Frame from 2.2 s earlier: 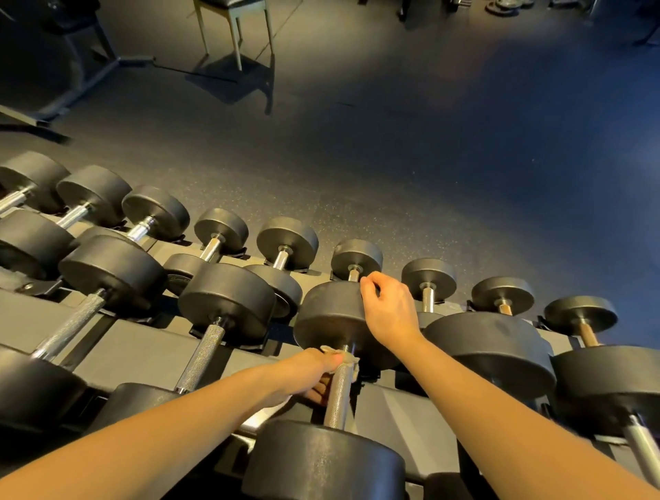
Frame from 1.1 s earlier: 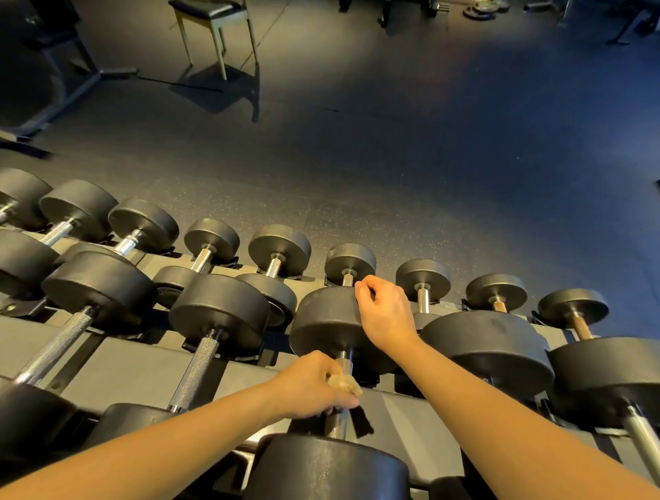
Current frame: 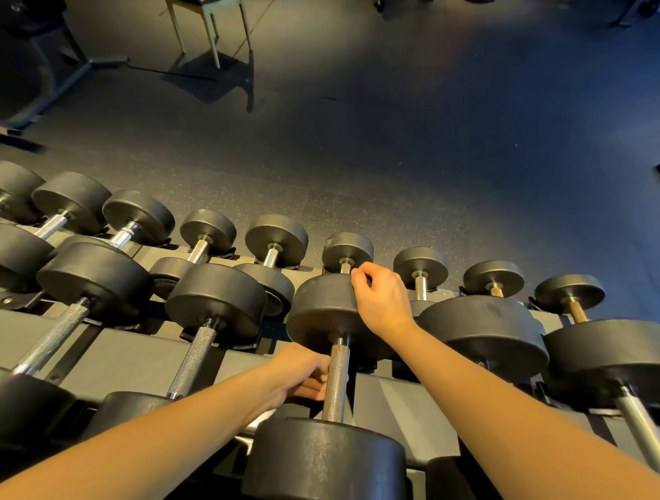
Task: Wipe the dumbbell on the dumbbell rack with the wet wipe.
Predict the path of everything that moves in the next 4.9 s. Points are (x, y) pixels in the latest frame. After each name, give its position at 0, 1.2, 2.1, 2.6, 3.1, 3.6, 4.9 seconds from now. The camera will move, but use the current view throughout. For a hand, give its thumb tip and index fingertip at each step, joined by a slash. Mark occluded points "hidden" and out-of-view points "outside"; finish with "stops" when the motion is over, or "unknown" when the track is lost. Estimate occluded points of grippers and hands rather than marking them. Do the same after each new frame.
crumpled wet wipe: hidden (358, 347) (332, 349) (306, 357) (202, 328) (179, 364) (210, 345)
left hand: (330, 370)/(338, 373) (351, 352)/(354, 355) (331, 353)/(330, 359) (301, 359)/(303, 366) (202, 344)/(213, 327) (118, 380)/(120, 384) (106, 385)/(122, 383)
right hand: (356, 267)/(351, 283) (355, 267)/(352, 285) (356, 268)/(352, 284) (356, 268)/(353, 285) (207, 333)/(201, 326) (176, 357)/(166, 343) (209, 341)/(207, 331)

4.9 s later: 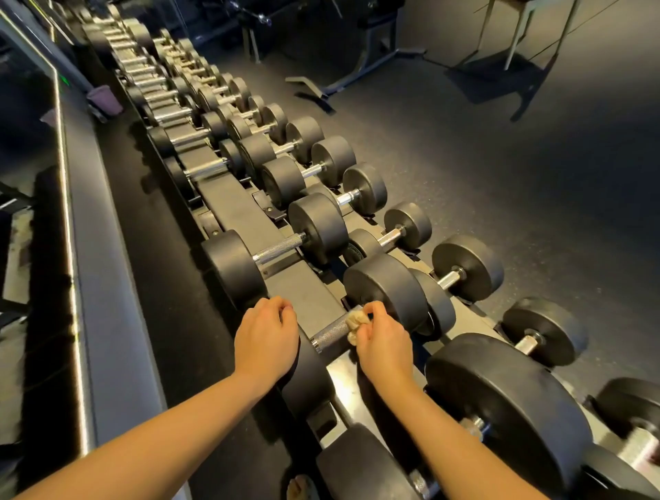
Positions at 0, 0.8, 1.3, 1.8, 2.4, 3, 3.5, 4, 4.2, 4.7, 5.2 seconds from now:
crumpled wet wipe: (357, 324) (360, 326) (362, 317) hidden hidden (331, 311) (340, 318) (339, 333) (339, 339) (318, 339) (348, 335)
right hand: (358, 320)/(361, 311) (372, 330)/(363, 328) (367, 314)/(360, 313) (325, 314)/(340, 322) (326, 349)/(307, 336) (333, 325)/(330, 315) (338, 315)/(337, 316) (326, 346)/(325, 353) (345, 334)/(342, 338) (318, 342)/(319, 353) (347, 342)/(339, 334)

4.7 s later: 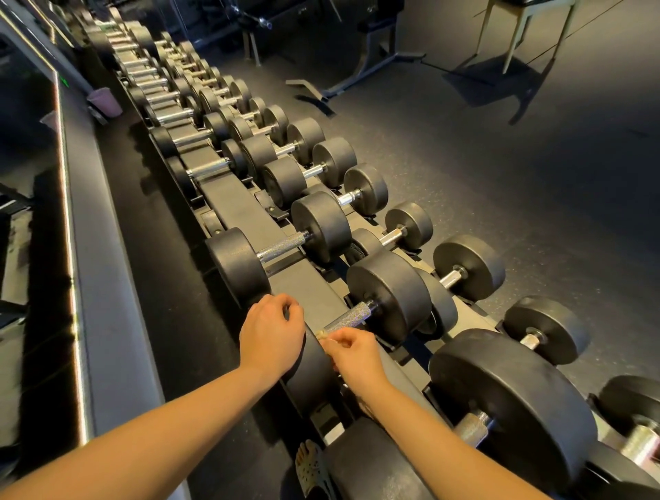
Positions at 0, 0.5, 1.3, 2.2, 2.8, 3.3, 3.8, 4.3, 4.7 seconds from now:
crumpled wet wipe: (323, 336) (352, 333) (369, 316) hidden hidden (361, 302) (367, 321) (343, 331) (327, 308)
right hand: (323, 339)/(323, 350) (351, 340)/(343, 332) (367, 316)/(356, 323) (318, 329)/(321, 326) (330, 331)/(330, 329) (364, 320)/(367, 289) (367, 329)/(357, 328) (342, 331)/(338, 337) (330, 336)/(340, 343)

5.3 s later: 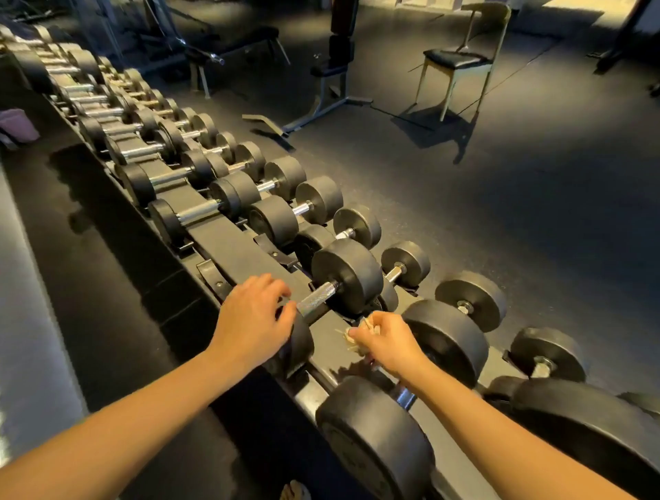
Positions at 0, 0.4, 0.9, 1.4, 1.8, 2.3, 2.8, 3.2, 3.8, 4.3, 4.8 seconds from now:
crumpled wet wipe: (360, 334) (300, 303) (322, 292) (330, 301) (326, 301) (332, 287) (331, 303) (337, 290) (333, 298) (329, 281) (328, 286)
left hand: (294, 298)/(291, 295) (287, 284)/(284, 289) stops
right hand: (351, 328)/(359, 335) (294, 302)/(291, 305) (321, 296)/(321, 295) (329, 309)/(322, 308) (320, 300)/(317, 307) (329, 283)/(324, 296) (333, 301)/(322, 304) (333, 279)/(323, 293) (334, 287)/(321, 296) (325, 306)/(331, 276) (322, 310)/(327, 272)

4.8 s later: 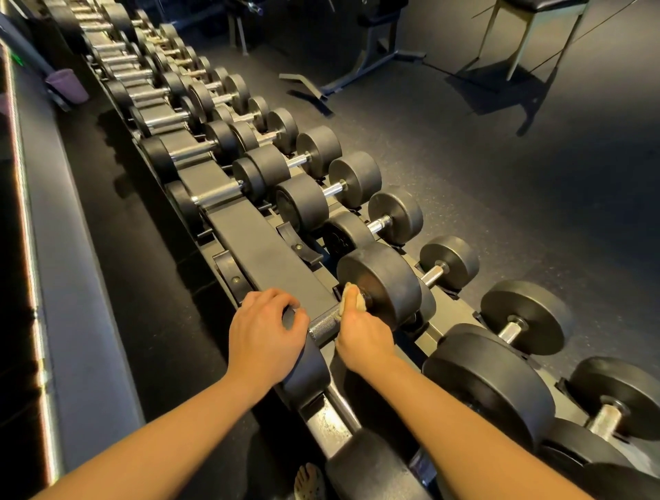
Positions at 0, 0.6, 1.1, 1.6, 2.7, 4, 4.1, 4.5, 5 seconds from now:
crumpled wet wipe: (354, 300) (347, 295) hidden hidden hidden (355, 316) (345, 323) (330, 317) (325, 280)
left hand: (300, 306)/(299, 306) (299, 306)/(299, 304) (300, 306)/(299, 305) (300, 305)/(299, 307) (300, 307)/(300, 308) (300, 305)/(301, 306) (300, 306)/(301, 305) (302, 306)/(302, 306) (320, 281)/(324, 279)
right hand: (344, 327)/(354, 282) (348, 319)/(355, 291) (335, 322)/(336, 316) (352, 320)/(339, 301) (319, 329)/(320, 340) (358, 321)/(350, 321) (341, 331)/(338, 329) (339, 322)/(329, 332) (371, 282)/(363, 279)

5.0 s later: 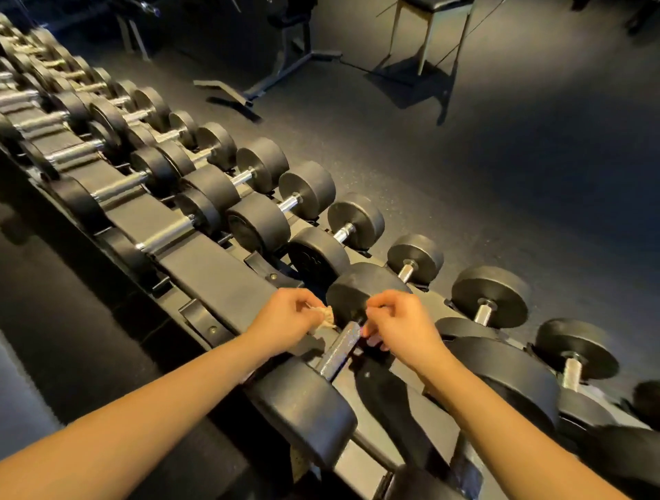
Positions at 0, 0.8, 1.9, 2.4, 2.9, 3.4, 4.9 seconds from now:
crumpled wet wipe: (324, 315) (326, 338) (314, 364) (329, 341) (344, 322) (313, 361) (312, 364)
left hand: (318, 317)/(323, 315) (324, 335)/(330, 335) (312, 367)/(312, 366) (332, 344)/(338, 346) (345, 321)/(347, 320) (319, 358)/(321, 355) (312, 356)/(324, 360)
right hand: (375, 309)/(365, 307) (380, 267)/(378, 269) stops

